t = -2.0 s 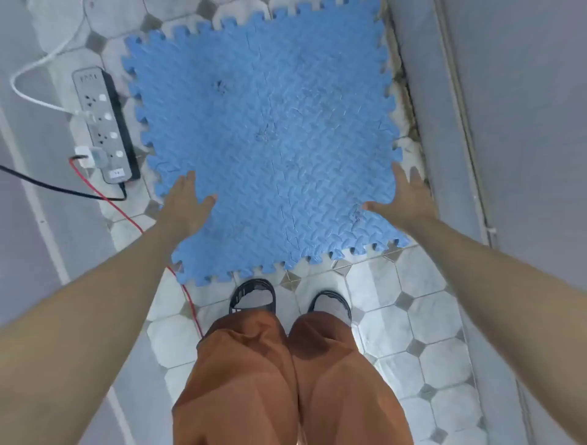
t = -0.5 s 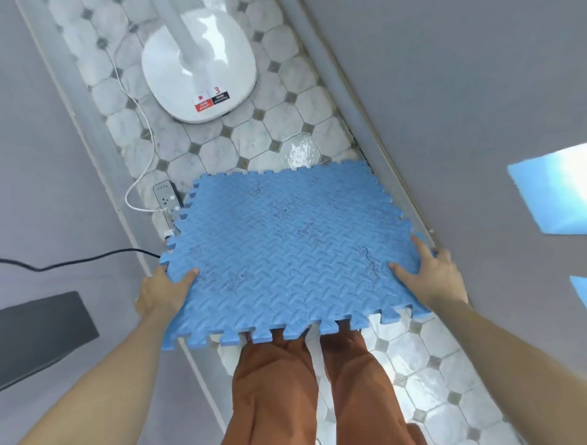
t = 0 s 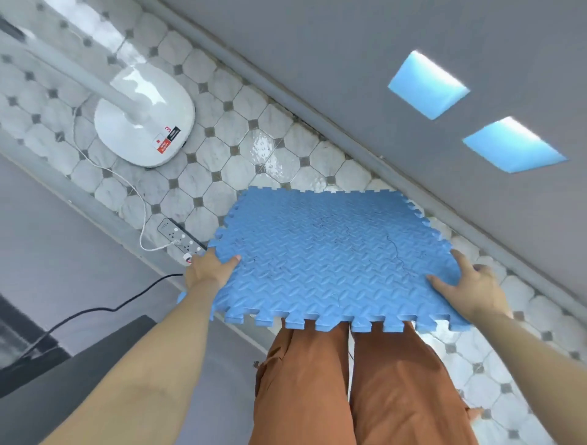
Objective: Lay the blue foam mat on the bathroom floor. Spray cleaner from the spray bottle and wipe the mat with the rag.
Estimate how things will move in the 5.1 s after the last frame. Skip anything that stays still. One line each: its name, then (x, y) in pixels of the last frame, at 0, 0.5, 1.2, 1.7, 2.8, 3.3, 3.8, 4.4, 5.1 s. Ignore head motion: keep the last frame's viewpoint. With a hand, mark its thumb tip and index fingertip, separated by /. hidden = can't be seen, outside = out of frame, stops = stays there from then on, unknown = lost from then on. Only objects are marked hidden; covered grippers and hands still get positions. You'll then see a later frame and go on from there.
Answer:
blue foam mat: (326, 250) (429, 304) outside (525, 429) (502, 392) stops
left hand: (239, 254)/(215, 252) (400, 247)/(374, 214) outside outside (536, 368)/(567, 362) outside outside outside outside
right hand: (428, 274)/(453, 253) outside outside outside (473, 423)/(465, 443) outside unknown

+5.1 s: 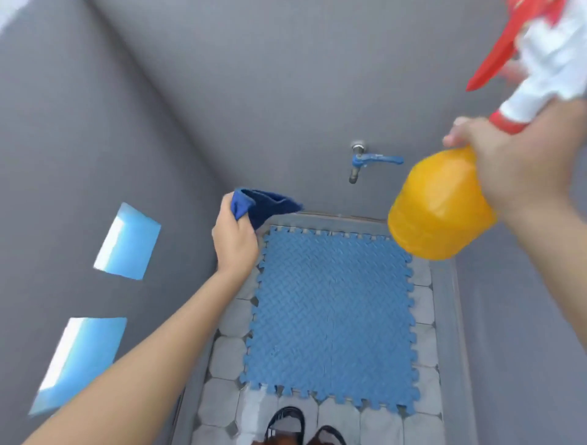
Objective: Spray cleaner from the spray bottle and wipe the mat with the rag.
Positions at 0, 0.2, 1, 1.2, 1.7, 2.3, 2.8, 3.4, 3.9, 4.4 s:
dark blue rag: (259, 206) (260, 266) (273, 292) stops
orange spray bottle: (449, 197) (383, 300) (342, 339) (344, 341) (345, 347) (344, 352) (386, 371) (396, 391) (372, 402) (362, 413)
left hand: (237, 216)/(249, 209) (248, 273)/(259, 269) (280, 300)/(277, 282) (290, 300)/(283, 284) (283, 301)/(276, 287) (289, 306)/(284, 289) (288, 307)/(285, 289) (285, 307)/(283, 292) (279, 298)/(280, 300) (286, 301)/(278, 287)
right hand: (454, 121)/(467, 116) (373, 250)/(378, 254) (329, 292)/(331, 304) (331, 293)/(334, 305) (320, 302)/(326, 309) (316, 311)/(322, 315) (379, 322)/(380, 331) (387, 340)/(396, 347) (337, 358)/(349, 362) (322, 390)/(330, 387)

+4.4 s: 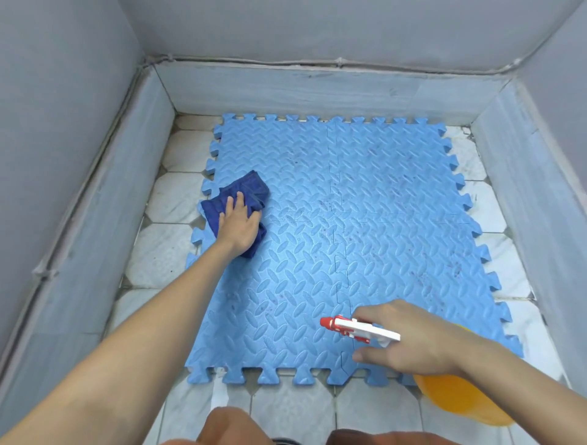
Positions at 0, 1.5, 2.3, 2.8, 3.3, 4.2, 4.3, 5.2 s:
dark blue rag: (237, 211) (359, 227) (351, 227) (349, 229) (349, 229) (319, 186) (332, 189) (320, 156)
orange spray bottle: (459, 385) (524, 396) (582, 409) (558, 378) (544, 380) stops
left hand: (256, 210)/(240, 193) (390, 261)/(394, 230) (397, 264)/(403, 224) (584, 353)/outside (470, 262)/(469, 219) (305, 177)/(287, 162) (348, 192)/(326, 169) (330, 168)/(328, 149)
right hand: (350, 353)/(366, 342) (500, 268)/(502, 276) outside outside (508, 324)/(546, 295) (403, 185)/(414, 168) stops

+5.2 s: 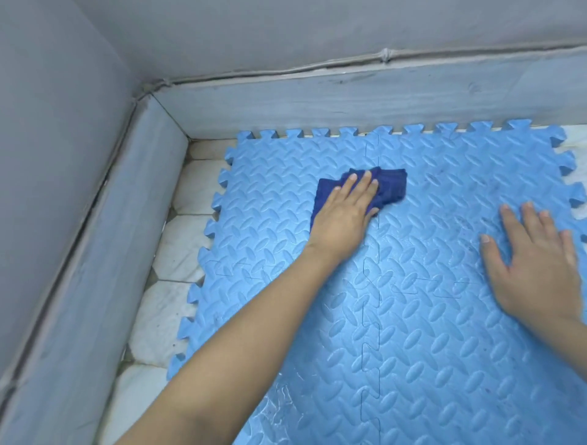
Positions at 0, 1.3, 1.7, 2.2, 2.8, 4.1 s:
dark blue rag: (358, 193) (534, 185) (457, 192) (490, 277) (466, 285) (239, 371)
left hand: (373, 209)/(370, 180) (552, 205)/(557, 175) (481, 215)/(468, 183) (516, 317)/(517, 280) (482, 320)/(489, 285) (239, 409)/(240, 360)
right hand: (489, 238)/(510, 209) (585, 299)/(581, 256) (586, 297)/(582, 256) outside/(582, 254) (580, 294)/(581, 251) (368, 394)/(380, 342)

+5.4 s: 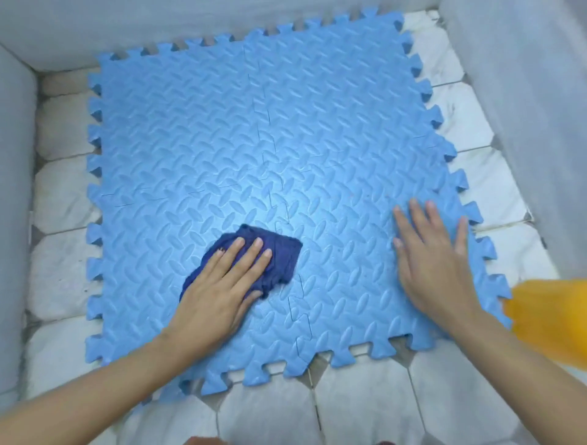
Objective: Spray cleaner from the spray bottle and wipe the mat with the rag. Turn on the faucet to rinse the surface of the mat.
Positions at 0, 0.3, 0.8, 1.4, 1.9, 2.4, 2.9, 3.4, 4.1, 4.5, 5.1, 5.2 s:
dark blue rag: (248, 261) (333, 145) (432, 113) (389, 223) (408, 236) (269, 141) (239, 160) (192, 150) hidden hidden hidden hidden
left hand: (259, 284)/(263, 249) (329, 169)/(326, 143) (420, 135)/(422, 109) (398, 250)/(402, 220) (414, 271)/(418, 241) (253, 157)/(237, 131) (241, 190)/(232, 165) (235, 180)/(220, 151) unknown
right hand: (403, 240)/(401, 210) (466, 247)/(472, 216) (471, 257)/(481, 223) (478, 259)/(476, 224) (492, 253)/(484, 224) (458, 246)/(486, 213) (339, 185)/(341, 153) (337, 189)/(340, 157) unknown

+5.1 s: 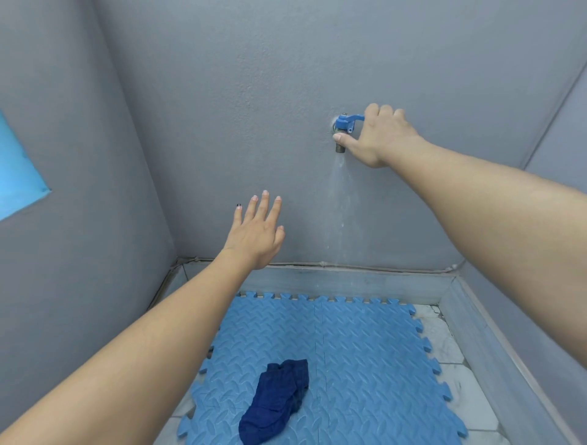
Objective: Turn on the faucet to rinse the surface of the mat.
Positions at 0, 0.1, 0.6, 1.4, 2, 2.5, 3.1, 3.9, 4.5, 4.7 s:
dark blue rag: (275, 400) (275, 400) (275, 400) (271, 323) (265, 312) (324, 346) (384, 326) (392, 346) (369, 358) (308, 383)
left hand: (280, 224)/(276, 195) (278, 226)/(274, 197) (274, 246)/(268, 215) (269, 317)/(256, 309) (255, 315)/(243, 305) (322, 358)/(315, 336) (394, 333)/(391, 317) (405, 369)/(403, 350) (381, 367)/(375, 345) (305, 392)/(298, 367)
right hand: (336, 133)/(373, 117) (335, 134)/(373, 117) (345, 153)/(372, 115) (374, 375)/(381, 352) (377, 374)/(382, 355) (388, 381)/(386, 357) (427, 401)/(434, 382) stops

